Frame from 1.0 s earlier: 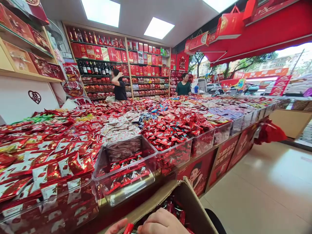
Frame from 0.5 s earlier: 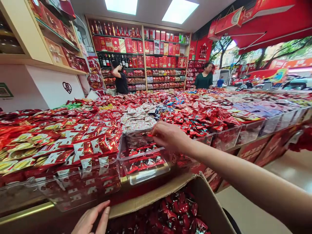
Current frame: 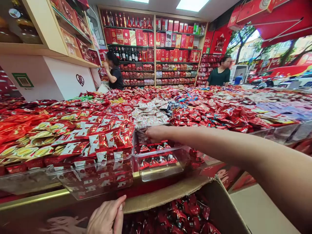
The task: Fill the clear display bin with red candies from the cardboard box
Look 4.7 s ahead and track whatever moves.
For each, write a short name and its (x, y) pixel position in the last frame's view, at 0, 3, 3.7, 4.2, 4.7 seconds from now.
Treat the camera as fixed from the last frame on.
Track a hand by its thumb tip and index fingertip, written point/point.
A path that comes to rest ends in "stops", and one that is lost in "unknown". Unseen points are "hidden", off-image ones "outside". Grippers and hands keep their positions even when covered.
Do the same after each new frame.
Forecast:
red and black wrapped candy: hidden (172, 209) (164, 215) hidden hidden
left hand: (121, 211)/(126, 198) (166, 207)/(164, 197) (159, 210)/(152, 191) (120, 199)/(119, 188) (122, 202)/(122, 191)
right hand: (153, 140)/(151, 138) (178, 200)/(180, 206) (185, 232)/(173, 223) (161, 137)/(161, 135) (160, 143)/(158, 141)

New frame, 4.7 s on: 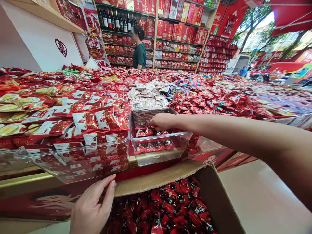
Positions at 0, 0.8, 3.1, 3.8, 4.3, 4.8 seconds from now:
red and black wrapped candy: hidden hidden (172, 191) (170, 203) (169, 188) (173, 199)
left hand: (115, 187)/(115, 176) (116, 188)/(116, 177) (171, 195)/(165, 190) (158, 187)/(168, 185) (167, 195)/(155, 177) (172, 207)/(161, 181)
right hand: (157, 128)/(155, 126) (160, 135)/(158, 132) (182, 176)/(177, 186) (180, 186)/(178, 187) (177, 178)/(175, 183) (175, 180)/(176, 189)

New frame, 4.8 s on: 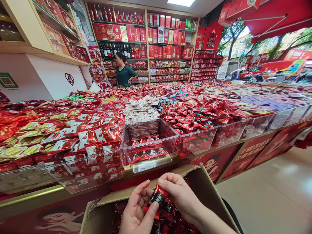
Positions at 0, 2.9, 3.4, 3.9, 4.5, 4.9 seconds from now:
red and black wrapped candy: hidden hidden hidden (150, 206) (151, 200) (152, 206)
right hand: (159, 179)/(161, 188) (170, 182)/(166, 179) unknown

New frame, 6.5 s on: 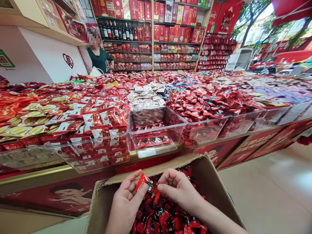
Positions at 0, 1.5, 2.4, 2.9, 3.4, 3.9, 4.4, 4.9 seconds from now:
left hand: (147, 184)/(141, 170) (103, 180)/(100, 174) (102, 181)/(99, 175) (102, 181)/(100, 175) (102, 181)/(100, 175) (103, 181)/(100, 175) (131, 204)/(137, 191) (147, 220)/(154, 208)
right hand: (158, 188)/(160, 185) (141, 145)/(142, 142) (145, 144)/(145, 140) (145, 147)/(145, 145) (144, 149)/(144, 144) (139, 141)/(142, 137) (138, 135)/(140, 137) (185, 229)/(180, 228)

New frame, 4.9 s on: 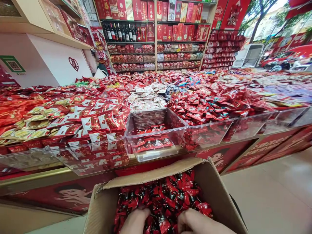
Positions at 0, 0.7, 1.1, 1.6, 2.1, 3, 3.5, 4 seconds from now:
red and black wrapped candy: hidden (160, 184) (159, 184) (160, 192) (158, 185) (160, 119) (138, 148) (141, 153)
red and black wrapped candy: hidden (146, 194) (147, 193) (153, 225) (147, 201) (135, 213) (136, 207) (132, 197)
left hand: (147, 226)/(154, 213) (156, 191)/(149, 181) (156, 191)/(152, 181) (158, 195)/(159, 187) (161, 194)/(151, 181) (139, 198)/(136, 185) (140, 205)/(141, 196) (124, 190)/(124, 185)
right hand: outside (165, 185)/(161, 196) (164, 182)/(162, 192) (164, 183)/(161, 184) (165, 182)/(163, 188) (166, 122)/(165, 113) (139, 143)/(139, 138) (144, 153)/(141, 151)

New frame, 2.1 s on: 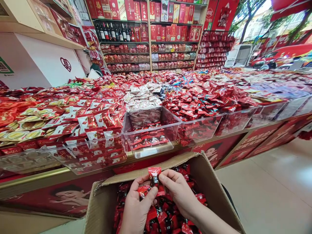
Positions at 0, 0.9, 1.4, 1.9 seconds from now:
red and black wrapped candy: (155, 177) (154, 115) (135, 145) (138, 150)
red and black wrapped candy: (144, 193) (134, 205) (135, 201) (130, 188)
left hand: (157, 186)/(149, 176) (137, 191)/(134, 180) (138, 198)/(139, 191) (123, 182)/(122, 178)
right hand: (161, 174)/(160, 181) (160, 118)/(159, 109) (136, 140)/(136, 136) (140, 149)/(138, 148)

